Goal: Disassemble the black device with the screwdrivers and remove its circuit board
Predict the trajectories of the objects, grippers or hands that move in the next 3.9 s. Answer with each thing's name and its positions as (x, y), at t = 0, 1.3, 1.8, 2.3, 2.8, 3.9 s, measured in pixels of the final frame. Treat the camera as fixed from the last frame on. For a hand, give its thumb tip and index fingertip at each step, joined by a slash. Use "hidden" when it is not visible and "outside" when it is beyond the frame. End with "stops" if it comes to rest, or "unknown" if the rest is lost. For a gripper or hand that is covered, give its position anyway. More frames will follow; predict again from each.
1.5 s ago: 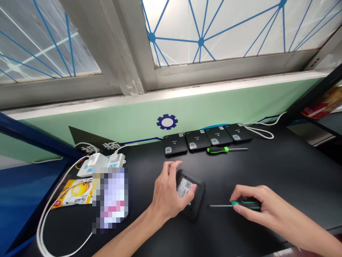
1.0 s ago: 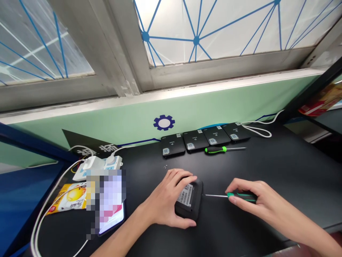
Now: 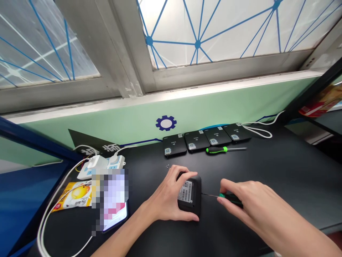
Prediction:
black device body with green circuit board: (190, 196) (189, 192) (189, 191) (188, 190) (189, 189) (189, 165)
black device cover with metal plate: (188, 194) (188, 190) (188, 189) (187, 188) (188, 189) (183, 188)
small teal and black screwdriver: (228, 197) (233, 170) (226, 158) (221, 159) (227, 153) (227, 153)
left hand: (199, 223)/(197, 175) (200, 213)/(195, 172) (198, 211)/(195, 172) (197, 210)/(193, 169) (200, 213)/(193, 170) (165, 165)/(189, 161)
right hand: (219, 198)/(231, 206) (228, 172)/(229, 173) (227, 159)/(223, 156) (224, 160)/(219, 157) (202, 185)/(198, 188) (200, 161)/(199, 164)

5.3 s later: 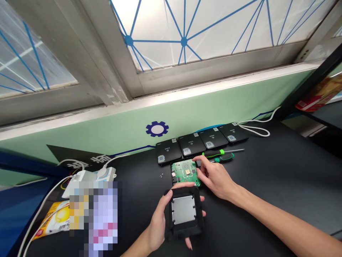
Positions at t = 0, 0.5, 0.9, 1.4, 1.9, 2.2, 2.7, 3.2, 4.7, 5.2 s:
black device body with green circuit board: (185, 173) (186, 176) (187, 174) (188, 180) (186, 175) (187, 172) (185, 170) (187, 170) (186, 174) (186, 175)
black device cover with metal plate: (184, 213) (193, 233) (193, 232) (194, 233) (194, 234) (193, 232) (189, 223) stops
left hand: (173, 188)/(193, 185) (180, 205)/(195, 205) (180, 206)/(197, 206) (180, 205)/(196, 206) (182, 208)/(198, 207) (182, 205)/(198, 203) (174, 199)/(191, 195) (176, 199)/(192, 197) (180, 198)/(190, 198) (182, 195)/(192, 197)
right hand: (198, 169)/(193, 163) (197, 171)/(192, 167) (201, 172)/(197, 169) (195, 170)/(196, 161) (197, 166)/(195, 155) (200, 165)/(196, 155) (198, 170)/(195, 162) (197, 166)/(196, 158) (194, 186)/(199, 178) (193, 187)/(199, 179)

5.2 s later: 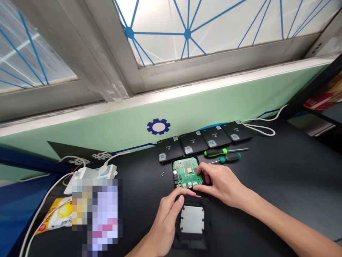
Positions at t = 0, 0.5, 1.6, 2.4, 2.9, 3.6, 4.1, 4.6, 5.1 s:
black device cover with metal plate: (192, 222) (194, 225) (198, 225) (204, 221) (204, 220) (201, 220) (202, 218) (202, 217) (199, 220)
small teal and black screwdriver: (227, 158) (227, 158) (227, 158) (227, 158) (227, 158) (227, 158) (226, 166) (226, 172) (215, 189)
large lime green and black screwdriver: (217, 153) (217, 153) (217, 153) (217, 153) (217, 153) (219, 157) (216, 160) (223, 166) (221, 169)
left hand: (184, 194)/(194, 196) (188, 196)/(196, 199) (186, 197)/(194, 200) (190, 213)/(194, 206) (198, 231)/(203, 200) (196, 226)/(198, 192) (197, 224)/(196, 186) (199, 221)/(203, 187) (200, 223)/(202, 193)
right hand: (194, 186)/(201, 178) (195, 184)/(197, 175) (197, 200)/(200, 202) (204, 168)/(204, 171) (218, 152)/(216, 153) (216, 155)/(216, 154) (215, 157)/(210, 153) (215, 161)/(213, 152) (217, 162)/(218, 162)

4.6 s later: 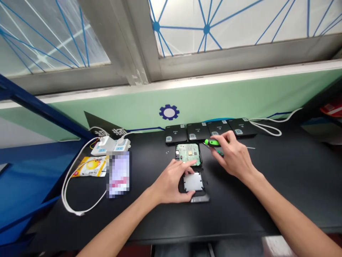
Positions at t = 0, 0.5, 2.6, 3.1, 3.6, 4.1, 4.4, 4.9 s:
small teal and black screwdriver: (219, 152) (208, 165) stops
large lime green and black screwdriver: (216, 143) (216, 151) (243, 162) (225, 165) (225, 169) (223, 171) stops
left hand: (191, 190)/(198, 162) (192, 191)/(196, 166) (185, 185)/(188, 180) (196, 187)/(200, 177) (191, 188)/(194, 173) stops
right hand: (212, 145)/(212, 139) (215, 150)/(216, 150) (245, 152)/(238, 151) (222, 161)/(224, 161) (220, 168)/(223, 165) (222, 171)/(224, 166) (222, 174)/(224, 167) (220, 176)/(224, 168)

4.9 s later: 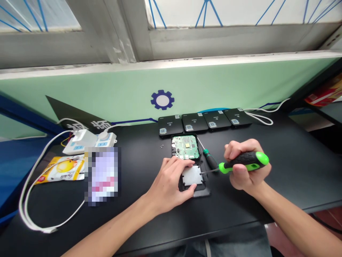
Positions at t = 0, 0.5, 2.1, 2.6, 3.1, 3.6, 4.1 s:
black device cover with metal plate: (193, 178) (193, 178) (195, 180) (195, 180) (195, 180) (202, 179) (193, 178)
small teal and black screwdriver: (209, 156) (209, 156) hidden hidden hidden (212, 145) (212, 145)
large lime green and black screwdriver: (242, 163) (242, 169) (222, 164) (222, 165) (220, 166) (219, 167) (221, 158)
left hand: (192, 182)/(195, 166) (192, 183)/(195, 166) (214, 158)/(210, 157) (221, 156)/(215, 157) unknown
right hand: (231, 166)/(231, 158) (229, 174)/(229, 164) (203, 179)/(210, 167) (203, 180)/(211, 168) (202, 180)/(210, 169) (206, 183)/(210, 169) (203, 174)/(214, 161)

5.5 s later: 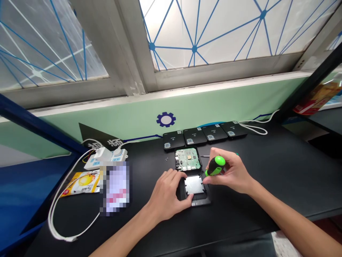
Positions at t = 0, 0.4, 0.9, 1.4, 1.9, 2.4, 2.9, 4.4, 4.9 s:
right hand: (202, 186)/(213, 172) (203, 185)/(211, 171) (203, 184)/(210, 171) (203, 182)/(210, 168) (203, 183)/(210, 170) (205, 180)/(211, 172) (202, 181)/(208, 172) (203, 180)/(208, 169) (205, 176)/(205, 162)

